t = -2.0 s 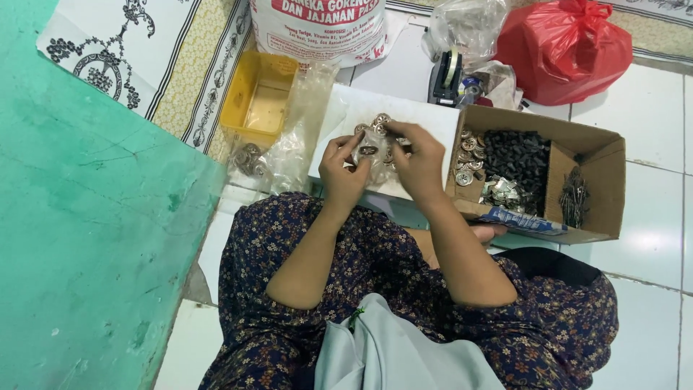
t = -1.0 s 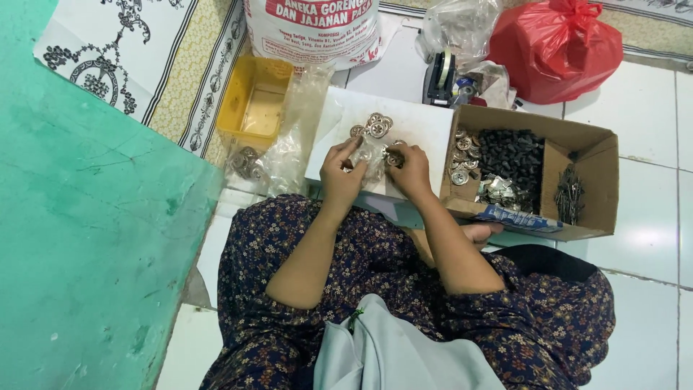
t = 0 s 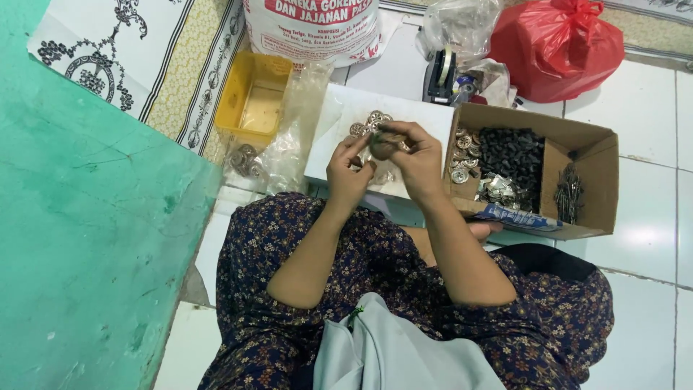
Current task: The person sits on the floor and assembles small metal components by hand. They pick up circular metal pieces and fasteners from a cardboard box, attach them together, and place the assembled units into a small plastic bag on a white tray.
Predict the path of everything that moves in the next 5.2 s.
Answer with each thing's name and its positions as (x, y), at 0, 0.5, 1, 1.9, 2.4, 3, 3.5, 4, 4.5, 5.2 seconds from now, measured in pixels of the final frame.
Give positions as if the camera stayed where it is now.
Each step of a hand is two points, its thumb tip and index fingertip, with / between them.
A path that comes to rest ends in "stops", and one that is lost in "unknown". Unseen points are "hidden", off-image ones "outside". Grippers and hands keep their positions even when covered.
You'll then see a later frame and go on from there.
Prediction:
small clear plastic bag: (377, 165) (368, 163) (372, 158) (344, 156) (374, 158) (372, 160) (372, 158) (364, 160) (363, 161) (327, 150)
bunch of round metal pieces: hidden hidden hidden (400, 135) (397, 138) (396, 142) (397, 120) (366, 149) (353, 155) hidden
bunch of round metal pieces: (378, 119) (378, 119) (378, 119) (378, 119) (378, 119) (378, 119) (378, 119) (378, 119) (375, 123) (370, 150)
left hand: (369, 166)/(368, 133) (364, 167)/(366, 134) (357, 163)/(358, 132) (334, 161)/(334, 130) (364, 166)/(368, 133) (360, 166)/(363, 137) (364, 160)/(361, 132) (359, 161)/(357, 131) (351, 156)/(351, 132) (314, 142)/(309, 130)
right hand: (372, 149)/(381, 122) (383, 156)/(371, 150) (394, 141)/(385, 119) (369, 164)/(368, 152) (386, 164)/(387, 145) (398, 147)/(400, 135) (400, 122)/(404, 111) (369, 155)/(372, 145) (382, 134)/(380, 119) (338, 165)/(344, 140)

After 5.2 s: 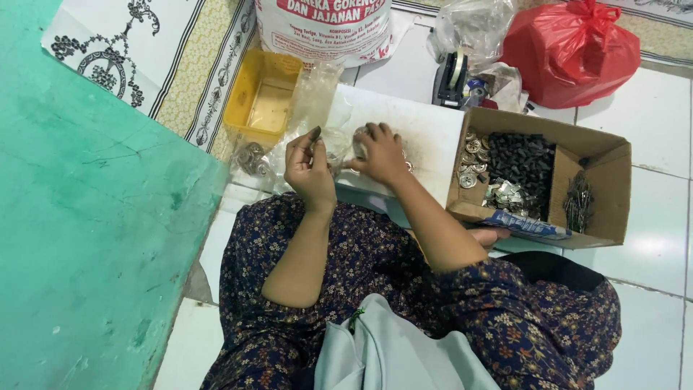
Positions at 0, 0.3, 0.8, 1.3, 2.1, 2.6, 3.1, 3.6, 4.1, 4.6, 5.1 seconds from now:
small clear plastic bag: (337, 152) (348, 157) (376, 163) (374, 163) (368, 162) (380, 161) (381, 162) (375, 164) (372, 166) (371, 165) (387, 167)
bunch of round metal pieces: (379, 152) (377, 161) (394, 151) (409, 121) hidden hidden hidden hidden hidden hidden hidden
bunch of round metal pieces: hidden hidden hidden (405, 166) (404, 165) (404, 164) (405, 163) (398, 132) hidden hidden hidden
left hand: (323, 144)/(319, 131) (338, 147)/(335, 133) (361, 151)/(361, 136) (358, 147)/(352, 127) (351, 149)/(347, 132) (366, 148)/(362, 134) (368, 151)/(364, 137) (360, 144)/(354, 133) (353, 145)/(349, 129) (352, 144)/(349, 128) (364, 146)/(376, 129)
right hand: (346, 167)/(353, 141) (370, 169)/(372, 153) (386, 160)/(389, 139) (390, 130)/(407, 110) (386, 160)/(384, 152) (408, 174)/(401, 156) (409, 177)/(404, 158) (385, 150)/(387, 127) (378, 150)/(365, 132) (381, 147)/(376, 142) (400, 164)/(407, 158)

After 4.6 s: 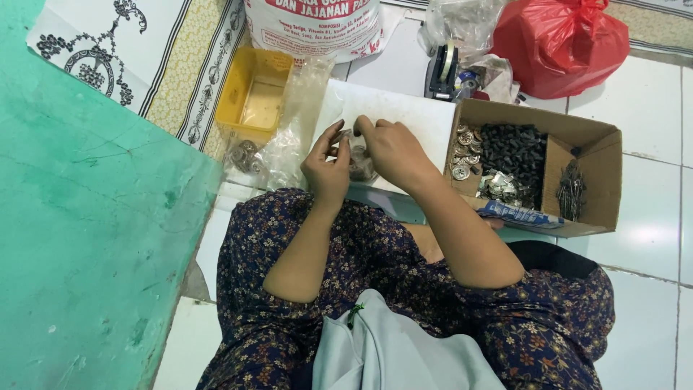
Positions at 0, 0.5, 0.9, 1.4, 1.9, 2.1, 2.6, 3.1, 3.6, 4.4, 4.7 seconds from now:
small clear plastic bag: (361, 158) (376, 160) (395, 164) (393, 161) (406, 152) (404, 147) (400, 143) (399, 142) (395, 147) (393, 152) (391, 153)
left hand: (341, 138)/(338, 122) (352, 139)/(364, 122) (380, 135)/(391, 116) (404, 192)/(370, 117) (400, 170)/(388, 159) (405, 157)/(391, 153) (399, 147)/(380, 126) (398, 143)/(383, 126) (390, 122)/(380, 103) (373, 125)/(384, 126) (374, 122)/(386, 121)
right hand: (371, 140)/(366, 136) (389, 156)/(396, 151) (416, 160)/(417, 154) (411, 160)/(415, 152) (425, 112)/(436, 99) (424, 110)/(440, 85) (436, 64)/(452, 71) (413, 77)/(429, 64) (397, 119)/(409, 100) (421, 110)/(409, 123) (397, 141)/(406, 119)

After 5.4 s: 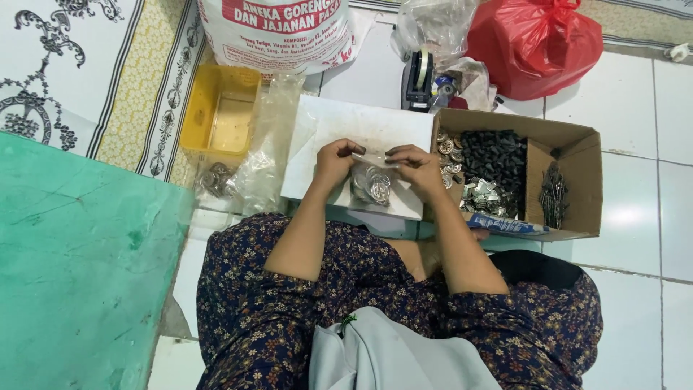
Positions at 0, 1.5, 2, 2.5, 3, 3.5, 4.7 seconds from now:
left hand: (359, 163)/(364, 152) (364, 174)/(360, 170) (366, 172)/(360, 168) (365, 174)/(361, 169) stops
right hand: (388, 170)/(388, 161) (430, 103)/(434, 98) (420, 94)/(447, 89) (423, 100)/(453, 89) (429, 109)/(441, 100) (433, 107)/(443, 104) (373, 175)/(382, 157)

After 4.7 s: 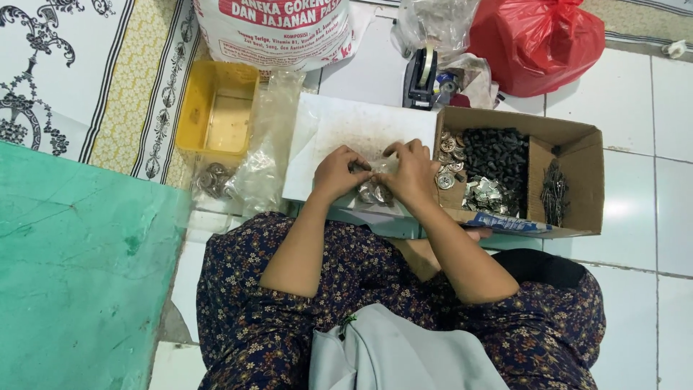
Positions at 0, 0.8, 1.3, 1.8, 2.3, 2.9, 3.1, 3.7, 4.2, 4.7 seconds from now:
small clear plastic bag: (376, 184) (382, 186) (384, 178) (381, 179) (384, 173) (386, 172) (387, 169) (391, 171) (383, 171) (360, 170)
left hand: (371, 178)/(365, 168) (376, 181)/(370, 163) (374, 172)/(377, 157) (354, 156)/(349, 155) (349, 160)/(343, 146) (380, 178)/(364, 164) (385, 184)/(366, 162) (389, 182)/(382, 154) (376, 180)/(358, 166) (346, 159)/(334, 147)
right hand: (377, 176)/(387, 157) (374, 206)/(399, 184) (382, 201)/(395, 172) (416, 167)/(420, 158) (408, 168)/(424, 154) (399, 176)/(413, 162) (399, 172)/(417, 155) (400, 176)/(405, 156) (390, 178)/(403, 150) (369, 179)/(382, 157)

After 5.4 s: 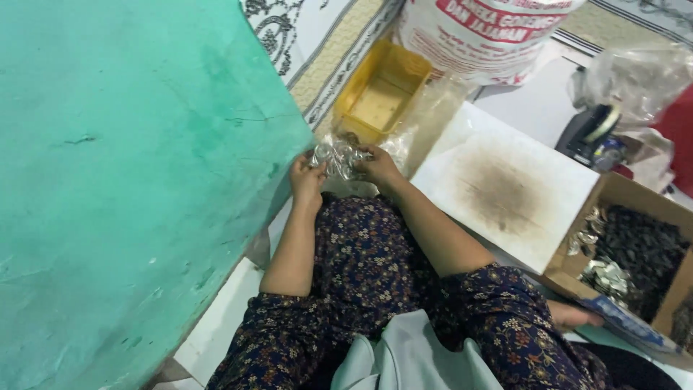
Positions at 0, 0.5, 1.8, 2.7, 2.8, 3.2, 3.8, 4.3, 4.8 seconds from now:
small clear plastic bag: (339, 158) (328, 163) (352, 173) stops
handful of shiny metal discs: hidden hidden hidden (606, 237) (606, 237) (596, 235) (623, 243) (621, 242) (537, 223)
left hand: (327, 161)/(315, 152) (317, 164)/(311, 148) (536, 204)/(543, 188) (590, 251)/(592, 238) (586, 243)/(586, 244) (580, 241)/(580, 250) (597, 240)/(602, 238) (604, 238)/(600, 219) (531, 213)/(516, 206)
right hand: (352, 164)/(357, 148) (343, 166)/(338, 159) (547, 222)/(548, 208) (576, 244)/(574, 243) (579, 246)/(575, 241) (574, 244)/(574, 239) (596, 245)/(601, 237) (607, 235)/(613, 226) (534, 217)/(541, 208)

